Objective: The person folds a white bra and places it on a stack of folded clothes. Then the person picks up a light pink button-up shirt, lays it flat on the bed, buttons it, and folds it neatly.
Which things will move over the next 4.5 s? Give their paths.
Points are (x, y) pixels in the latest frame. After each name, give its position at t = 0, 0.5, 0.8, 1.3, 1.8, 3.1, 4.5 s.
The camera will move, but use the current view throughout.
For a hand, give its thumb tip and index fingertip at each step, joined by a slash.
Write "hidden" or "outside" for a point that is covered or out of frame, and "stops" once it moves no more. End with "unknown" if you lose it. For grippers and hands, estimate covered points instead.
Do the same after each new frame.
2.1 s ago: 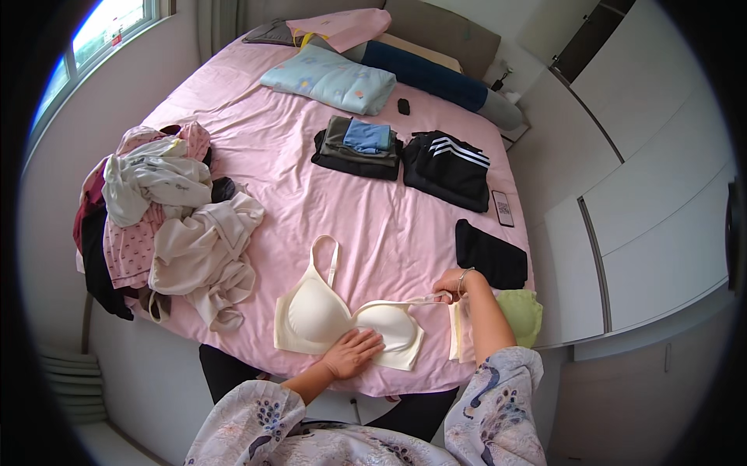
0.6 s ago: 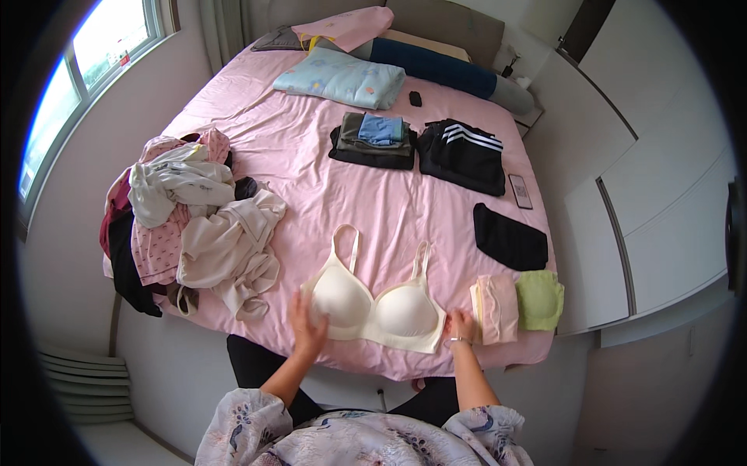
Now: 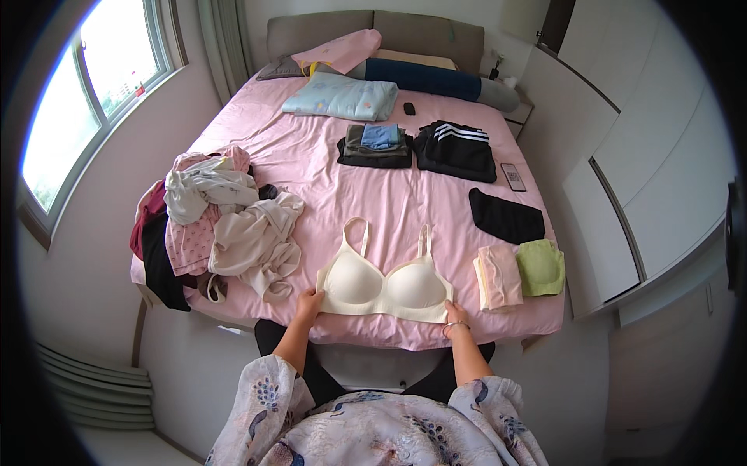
left hand: (322, 291)/(326, 291) (317, 318)/(320, 298) (321, 303)/(328, 296) (290, 256)/(298, 253) (331, 257)/(333, 256) (336, 262)/(334, 271) (364, 276)/(372, 277)
right hand: (446, 302)/(444, 302) (451, 325)/(451, 306) (450, 312)/(441, 303) (486, 284)/(477, 285) (455, 275)/(454, 274) (447, 276)/(450, 288) (385, 288)/(385, 282)

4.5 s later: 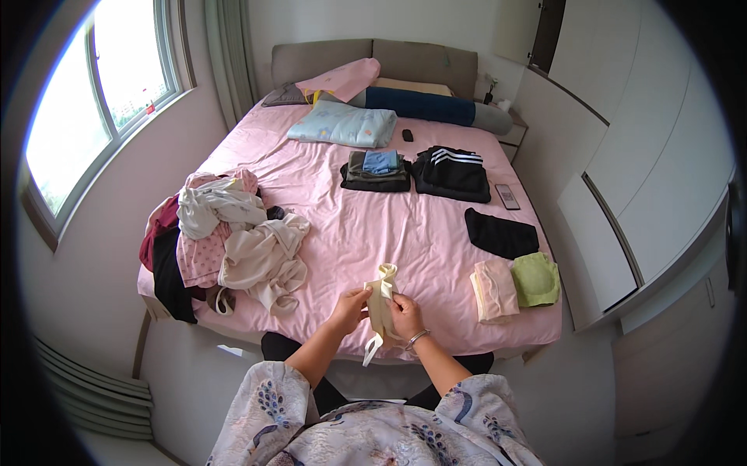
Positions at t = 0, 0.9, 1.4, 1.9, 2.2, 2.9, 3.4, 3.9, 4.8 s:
white bra: (382, 309) (372, 316) (392, 265) (392, 308) (391, 312) (394, 315) (395, 326) (393, 322) (403, 317)
left hand: (368, 289)/(376, 290) (354, 285)/(364, 283) (364, 285)/(370, 277) (355, 315)/(355, 306) (365, 296)/(371, 304) (391, 289)/(392, 294) (389, 314)/(386, 304) (382, 306)/(387, 296) (385, 306)/(389, 304)
right hand: (389, 300)/(388, 294) (398, 299)/(395, 291) (419, 287)/(413, 282) (417, 328)/(420, 323) (409, 307)/(413, 306) (417, 306)/(420, 296) (393, 315)/(387, 283) (395, 311)/(394, 298) (439, 306)/(414, 309)

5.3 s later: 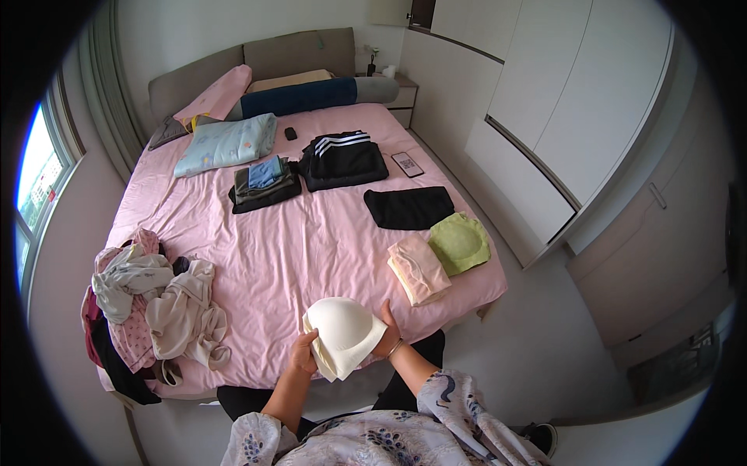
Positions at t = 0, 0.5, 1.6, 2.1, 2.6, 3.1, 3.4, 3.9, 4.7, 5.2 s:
white bra: (343, 333) (412, 267) (458, 237) (455, 243) stops
light pink button-up shirt: (187, 315) (187, 315) (187, 315) (187, 315) (187, 315) (187, 315) (196, 311) (244, 332) (294, 313) (304, 321)
left hand: (316, 330)/(326, 325) (312, 313)/(313, 307) (302, 333)/(296, 320) (305, 358)/(298, 340) (304, 360)/(292, 343) (238, 342)/(218, 332) (184, 336)/(173, 338) (356, 371)/(357, 374) (252, 353)/(240, 349) (317, 392)/(321, 389)
right hand: (381, 304)/(347, 313) (434, 272)/(430, 262) (440, 256)/(438, 244) (343, 336)/(339, 317) (349, 334)/(345, 315) (350, 335)/(346, 315) (350, 335)/(346, 315) (341, 324)/(341, 329) (390, 304)/(386, 303) (403, 299)/(402, 299)

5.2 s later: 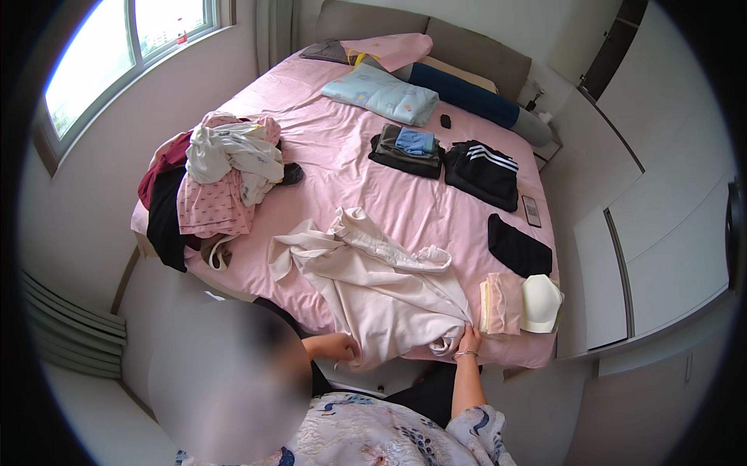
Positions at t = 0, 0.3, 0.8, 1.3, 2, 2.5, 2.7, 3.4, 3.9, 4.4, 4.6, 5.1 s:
light pink button-up shirt: (379, 289) (380, 287) (375, 296) (392, 306) (410, 324) (385, 296) (387, 280) (430, 305) (398, 265) (396, 263) (394, 267) (376, 268)
left hand: (351, 356)/(356, 356) (339, 264)/(341, 250) (344, 266)/(345, 258) (379, 326)/(388, 319) (425, 287)/(436, 276) (369, 205)/(364, 208) (324, 174)/(332, 178) (305, 226)/(300, 178) (351, 235)/(355, 214) (343, 288)/(342, 291) (317, 271)/(320, 273) (264, 281)/(264, 279)
right hand: (469, 323)/(466, 322) (467, 312)/(470, 308) (437, 281)/(440, 269) (438, 297)/(443, 295) (424, 333)/(421, 325) (452, 313)/(455, 310) (489, 271)/(483, 266) (551, 344)/(601, 305) (462, 255)/(469, 237) (454, 345)/(465, 342) (461, 339)/(463, 342) (443, 334)/(458, 332)

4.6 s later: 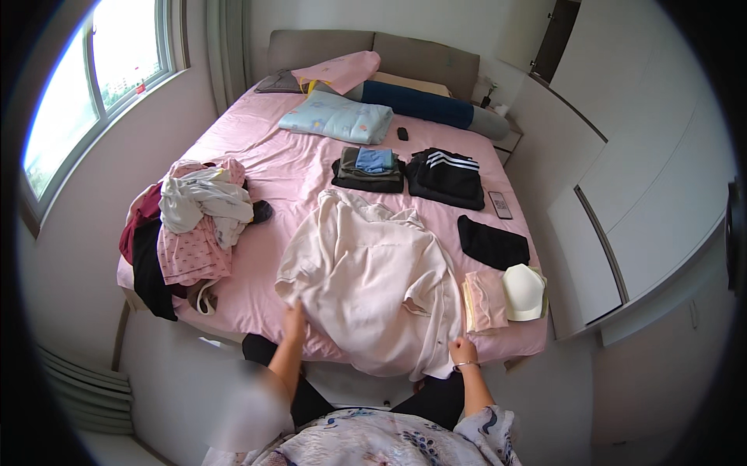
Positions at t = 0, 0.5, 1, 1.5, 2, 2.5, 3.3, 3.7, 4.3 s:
light pink button-up shirt: (373, 285) (356, 289) (365, 287) (351, 281) (349, 273) (343, 269) (360, 289) (357, 284) (353, 280)
left hand: (301, 300)/(305, 302) (253, 318)/(253, 316) (281, 324)/(274, 312) (325, 313)/(323, 307) (396, 283)/(385, 276) (393, 268)/(396, 265) (275, 261)/(260, 251) (274, 262)/(276, 270) (299, 250)/(289, 238)
right hand: (453, 342)/(456, 344) (434, 340)/(448, 336) (470, 312)/(465, 316) (396, 314)/(395, 315) (401, 316)/(403, 315) (393, 280)/(391, 279) (489, 251)/(489, 244) (444, 256)/(450, 244) (403, 260)/(415, 253)

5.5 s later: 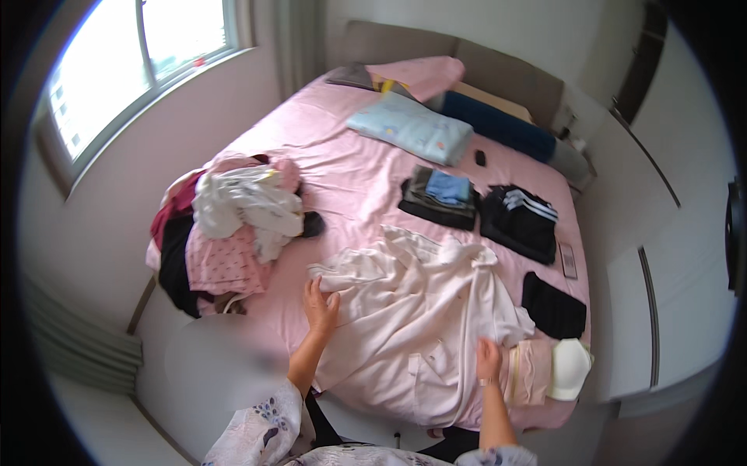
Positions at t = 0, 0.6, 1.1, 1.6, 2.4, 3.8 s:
left hand: (340, 296)/(332, 284) (331, 367)/(326, 355) (341, 366)/(344, 360) (311, 366)/(304, 357) (340, 373)/(340, 371) (367, 275)/(367, 260)
right hand: (481, 343)/(479, 339) (460, 366)/(459, 366) (430, 399)/(432, 395) (424, 404)/(425, 401) (427, 393)/(429, 393) (501, 286)/(506, 286)

